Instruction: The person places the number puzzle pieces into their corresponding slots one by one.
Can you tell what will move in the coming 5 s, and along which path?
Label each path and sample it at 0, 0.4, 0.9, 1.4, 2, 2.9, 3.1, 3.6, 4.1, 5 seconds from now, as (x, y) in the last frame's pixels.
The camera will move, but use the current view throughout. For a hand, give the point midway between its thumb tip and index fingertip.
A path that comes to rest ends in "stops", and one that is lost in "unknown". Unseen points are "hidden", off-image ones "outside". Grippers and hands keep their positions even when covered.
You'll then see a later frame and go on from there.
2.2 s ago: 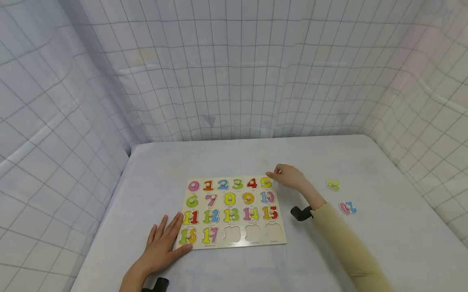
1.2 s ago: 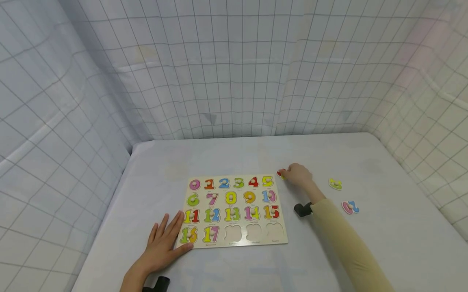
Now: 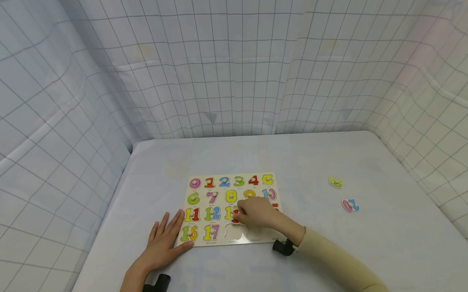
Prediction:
red and green number 18 puzzle piece: (237, 217) (232, 230) stops
yellow and green number 19 puzzle piece: (335, 182) (335, 182) (335, 182) (335, 182) (335, 182) hidden hidden hidden (309, 179) (258, 223)
right hand: (232, 217) (226, 230) (226, 232) (225, 232) (227, 230) (324, 178) (328, 181) (329, 183) (304, 181) (252, 223)

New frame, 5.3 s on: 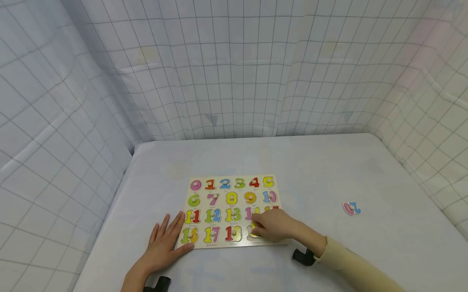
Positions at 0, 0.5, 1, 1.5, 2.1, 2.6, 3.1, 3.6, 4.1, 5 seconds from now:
blue and pink number 20 puzzle piece: (352, 208) (352, 208) (352, 208) (352, 208) (352, 208) (352, 208) (352, 208) (350, 208) (339, 201) (293, 199)
right hand: (249, 232) (248, 235) (247, 234) (246, 234) (249, 235) (291, 205) (347, 204) (343, 209) (329, 202) (288, 206)

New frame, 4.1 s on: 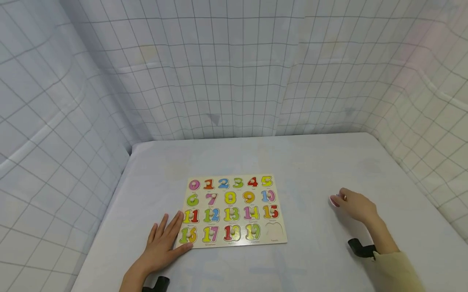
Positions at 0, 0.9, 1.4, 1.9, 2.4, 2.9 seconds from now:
blue and pink number 20 puzzle piece: (337, 200) (292, 198) (278, 216) (275, 229) stops
right hand: (327, 201) (286, 205) (272, 220) (268, 229) stops

